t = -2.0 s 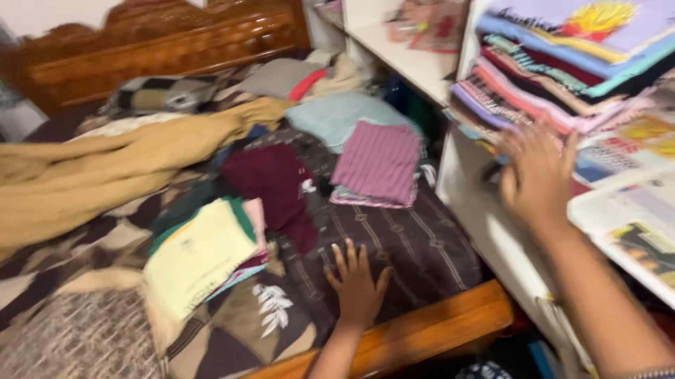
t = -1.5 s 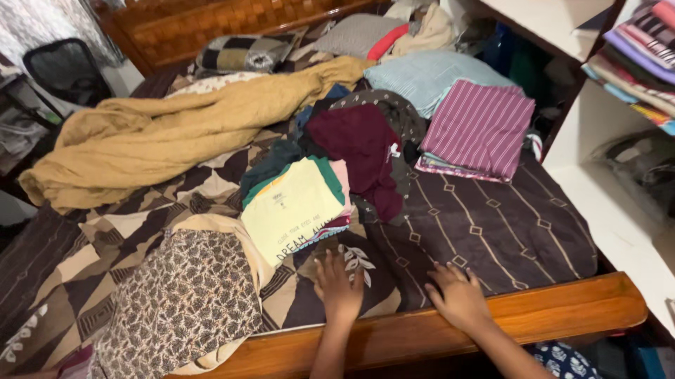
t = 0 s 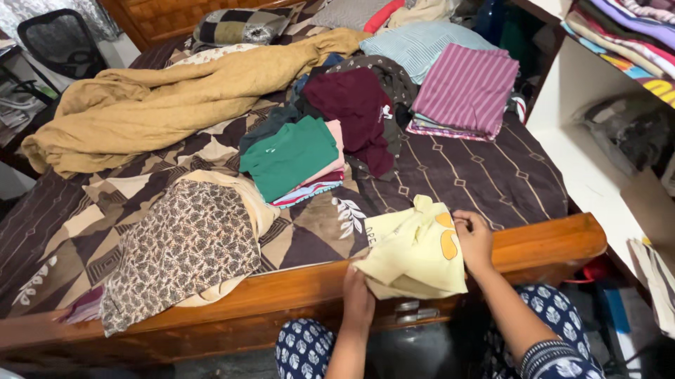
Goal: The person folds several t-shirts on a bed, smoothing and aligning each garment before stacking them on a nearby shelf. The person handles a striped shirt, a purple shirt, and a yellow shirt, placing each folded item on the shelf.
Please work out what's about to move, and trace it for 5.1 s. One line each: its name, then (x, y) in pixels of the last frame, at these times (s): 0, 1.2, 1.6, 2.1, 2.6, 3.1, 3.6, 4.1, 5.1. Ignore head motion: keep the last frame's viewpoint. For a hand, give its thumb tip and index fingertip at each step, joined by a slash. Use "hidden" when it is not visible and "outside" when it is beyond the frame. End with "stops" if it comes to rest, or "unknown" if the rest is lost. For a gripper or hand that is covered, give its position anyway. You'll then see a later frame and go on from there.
pale yellow t-shirt: (415, 251) (400, 248) (396, 246) (397, 251) (403, 251) (438, 256) (439, 238) (398, 126) (418, 214)
left hand: (364, 263)/(370, 256) (300, 268)/(271, 266) (337, 273)/(333, 244) (337, 281)/(344, 267) (326, 295)/(332, 275) (284, 268)/(299, 255) (247, 221)/(254, 195) (258, 123)/(241, 91) (298, 309)/(301, 301)
right hand: (456, 223)/(455, 216) (540, 238)/(548, 228) (467, 258)/(457, 252) (427, 277)/(428, 249) (518, 265)/(517, 254) (613, 228)/(604, 206) (668, 166)/(648, 142) (578, 47)/(537, 48) (564, 239)/(553, 227)

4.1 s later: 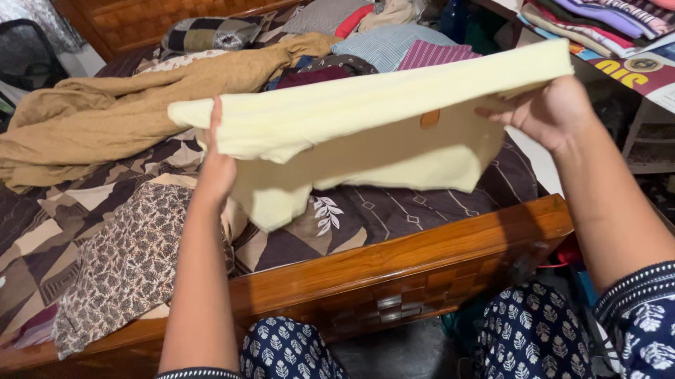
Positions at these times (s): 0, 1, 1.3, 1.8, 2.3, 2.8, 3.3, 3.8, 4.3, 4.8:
pale yellow t-shirt: (374, 132) (402, 218) (405, 225) (408, 217) (401, 224) (406, 228) (402, 238) (396, 223) (408, 219) (405, 217)
left hand: (237, 133)/(219, 103) (285, 323)/(288, 313) (285, 342)/(288, 324) (369, 275)/(357, 251) (300, 284)/(284, 271) (319, 313)/(305, 315) (299, 333)/(311, 332) (282, 285)/(293, 278) (297, 300)/(286, 293) (288, 286)/(288, 284)
right hand: (530, 50)/(495, 54) (542, 235)/(530, 224) (557, 238)/(542, 230) (383, 281)/(380, 259) (518, 244)/(530, 225) (538, 244)/(553, 247) (560, 244)/(571, 238) (529, 207)/(526, 205) (412, 260)/(414, 243) (330, 275)/(331, 251)

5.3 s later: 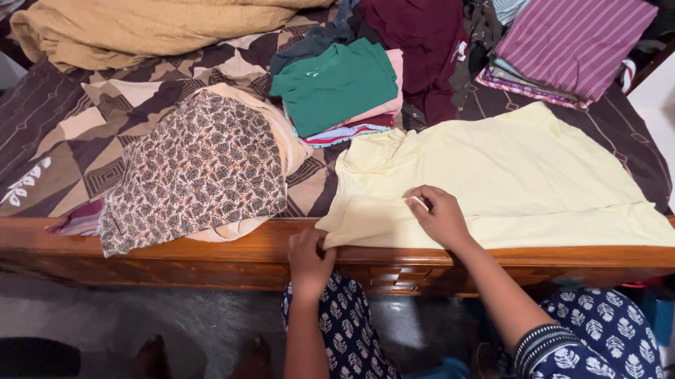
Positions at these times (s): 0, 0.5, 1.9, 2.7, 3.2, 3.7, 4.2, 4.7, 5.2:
pale yellow t-shirt: (494, 184) (489, 185) (493, 180) (488, 186) (480, 195) (474, 197) (471, 191) (480, 191) (476, 201)
left hand: (332, 248)/(327, 237) (318, 245)/(314, 245) (335, 228)/(332, 229) (330, 229)/(324, 228) (326, 241)/(321, 235) (433, 226)/(429, 211) (432, 211)/(429, 206) (456, 246)/(449, 225) (470, 268)/(470, 233)
right hand: (409, 202)/(409, 199) (406, 201)/(407, 196) (397, 196)/(397, 186) (586, 216)/(603, 196) (610, 236)/(615, 217) (644, 217)/(644, 211) (623, 203)/(622, 201) (568, 214)/(580, 204) (558, 240)/(566, 215)

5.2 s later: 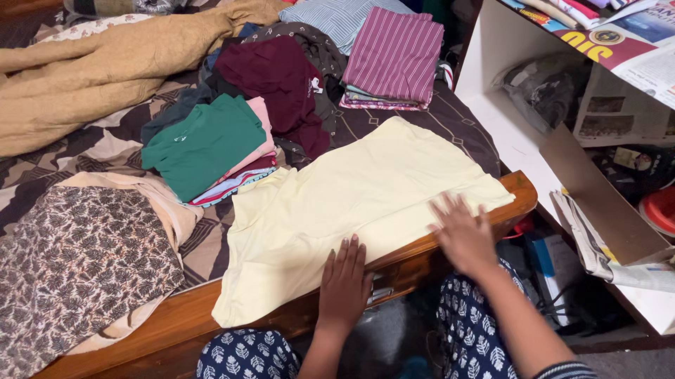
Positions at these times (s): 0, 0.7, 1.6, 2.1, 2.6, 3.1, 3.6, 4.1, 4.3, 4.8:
pale yellow t-shirt: (359, 214) (359, 214) (357, 214) (354, 211) (355, 211) (366, 206) (386, 205) (371, 203) (369, 204) (361, 205)
left hand: (371, 276)/(361, 245) (356, 279)/(364, 253) (356, 268)/(357, 255) (331, 245)/(330, 242) (327, 245)/(326, 240) (334, 260)/(312, 236) (266, 267)/(243, 264) (267, 262)/(271, 248) (266, 258)/(279, 248) (269, 254)/(280, 245)
right hand: (430, 226)/(431, 202) (487, 214)/(489, 193) (493, 194)/(491, 188) (480, 184)/(480, 179) (470, 178)/(468, 173) (374, 238)/(377, 211) (405, 223)/(412, 204) (295, 243)/(301, 236) (299, 252)/(301, 236) (303, 249)/(305, 241)

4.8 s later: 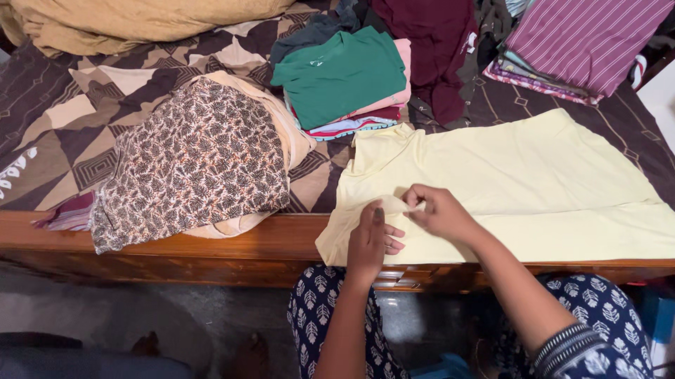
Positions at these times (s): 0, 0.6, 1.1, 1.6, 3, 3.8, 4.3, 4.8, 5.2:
pale yellow t-shirt: (496, 193) (499, 194) (506, 200) (509, 202) (502, 199) (498, 207) (487, 208) (482, 212) (487, 214)
left hand: (378, 209)/(385, 204) (389, 211)/(384, 232) (392, 232)/(366, 210) (357, 252)/(355, 222) (336, 138)/(326, 143) (375, 188)/(368, 168) (374, 185)/(370, 176) (366, 185)/(366, 180) (359, 178)/(357, 174)
right hand: (408, 216)/(414, 209) (435, 253)/(420, 249) (432, 258)/(415, 250) (431, 258)/(418, 251) (487, 225)/(484, 215) (488, 228)/(486, 218) (527, 151)/(527, 138) (558, 132)/(556, 126) (588, 167)/(581, 159)

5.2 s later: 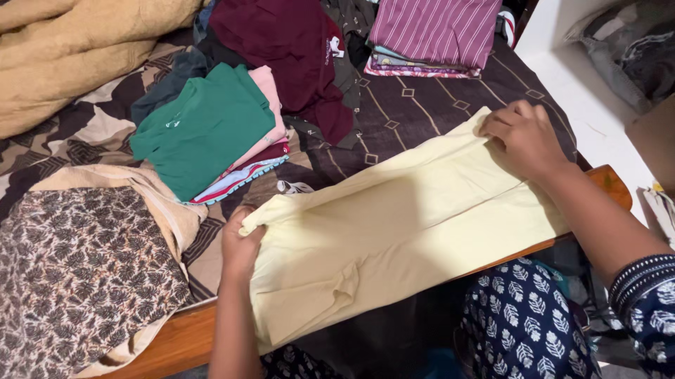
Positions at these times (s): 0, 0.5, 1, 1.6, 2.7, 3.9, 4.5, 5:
pale yellow t-shirt: (406, 226) (402, 229) (394, 237) (392, 234) (394, 231) (396, 228) (406, 236) (410, 233)
left hand: (266, 228)/(262, 225) (240, 242)/(241, 221) (223, 241)/(224, 246) (217, 240)/(219, 239) (215, 244)/(207, 241) (248, 249)/(224, 227) (277, 272)/(267, 257) (281, 280)/(273, 266)
right hand: (491, 143)/(481, 137) (493, 122)/(492, 119) (497, 132)/(503, 129) (493, 136)/(498, 135) (491, 135)/(496, 132) (482, 130)/(488, 122) (423, 250)/(426, 234) (431, 257)/(429, 245)

